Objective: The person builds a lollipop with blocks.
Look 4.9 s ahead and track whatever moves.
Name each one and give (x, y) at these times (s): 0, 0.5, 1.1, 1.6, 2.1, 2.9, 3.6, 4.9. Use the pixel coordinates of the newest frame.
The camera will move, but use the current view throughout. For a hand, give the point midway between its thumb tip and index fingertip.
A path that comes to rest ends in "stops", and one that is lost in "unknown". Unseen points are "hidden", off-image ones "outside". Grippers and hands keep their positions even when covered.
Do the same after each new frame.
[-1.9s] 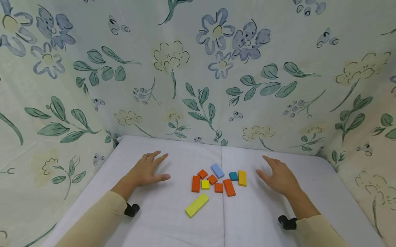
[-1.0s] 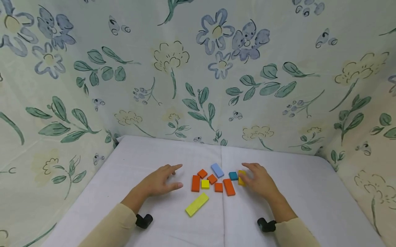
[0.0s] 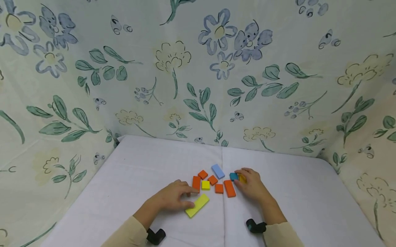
long yellow block: (197, 206) (198, 206) (203, 210) (211, 214) (214, 214) stops
teal square block: (234, 176) (235, 177) (236, 176) (236, 176) (237, 174) (219, 196) (217, 193) (216, 194)
left hand: (200, 200) (202, 205) (208, 209) (218, 213) stops
right hand: (238, 177) (240, 178) (241, 178) (242, 177) (241, 175) (222, 197) stops

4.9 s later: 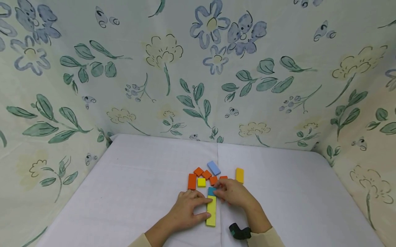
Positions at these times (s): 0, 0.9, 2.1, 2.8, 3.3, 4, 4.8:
orange rectangular block: (224, 180) (225, 184) (225, 183) (215, 184) (212, 184) stops
orange rectangular block: (192, 182) (192, 182) (192, 182) (187, 180) (185, 179) stops
orange square block: (213, 180) (213, 180) (213, 182) (203, 183) (201, 183) stops
yellow square block: (202, 182) (202, 182) (202, 182) (195, 182) (193, 181) stops
left hand: (215, 209) (218, 201) stops
right hand: (216, 193) (229, 191) (232, 186) (223, 187) (221, 188) (220, 188) (213, 174)

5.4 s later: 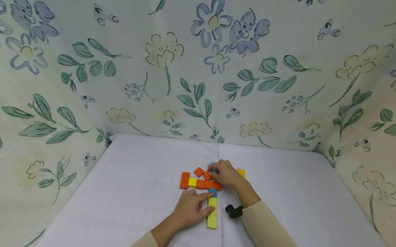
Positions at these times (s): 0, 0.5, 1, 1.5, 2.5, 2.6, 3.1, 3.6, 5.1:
orange square block: (199, 172) (199, 172) (199, 172) (199, 172) (201, 168) (202, 167) (216, 169) (218, 175) (216, 178)
right hand: (211, 175) (212, 177) (212, 177) (212, 170) (205, 172) (207, 171) (220, 173) (222, 178) (221, 178)

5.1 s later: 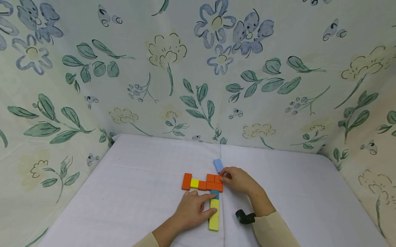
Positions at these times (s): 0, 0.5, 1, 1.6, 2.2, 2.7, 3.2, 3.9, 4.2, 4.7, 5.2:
amber rectangular block: (244, 179) (244, 179) (244, 179) (244, 179) (243, 179) (243, 179) (235, 176) (228, 174) (228, 174) stops
right hand: (223, 180) (225, 177) (236, 170) (250, 173) (249, 181) (248, 181) (239, 178) (234, 176) (233, 175) stops

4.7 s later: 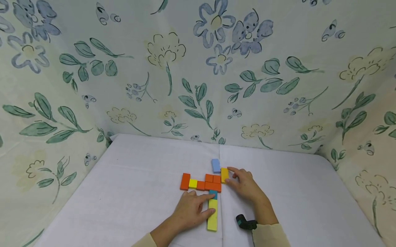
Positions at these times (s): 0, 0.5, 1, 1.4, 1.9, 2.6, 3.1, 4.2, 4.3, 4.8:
orange rectangular block: (185, 181) (185, 181) (185, 181) (185, 181) (185, 182) (183, 183) (195, 198) stops

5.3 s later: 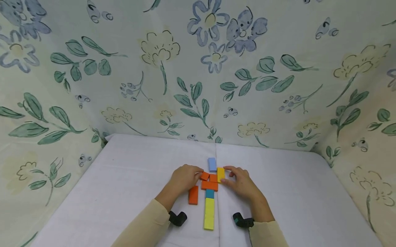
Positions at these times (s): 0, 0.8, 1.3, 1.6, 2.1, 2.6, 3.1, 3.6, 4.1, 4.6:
orange rectangular block: (193, 195) (193, 195) (193, 195) (193, 195) (193, 195) (194, 196) (195, 184) (198, 173) stops
orange square block: hidden hidden hidden hidden (193, 178) (193, 178) (191, 171) (190, 165) stops
left hand: (205, 174) (207, 177) (208, 177) (206, 176) (198, 198) (198, 198) (199, 187) (201, 176) stops

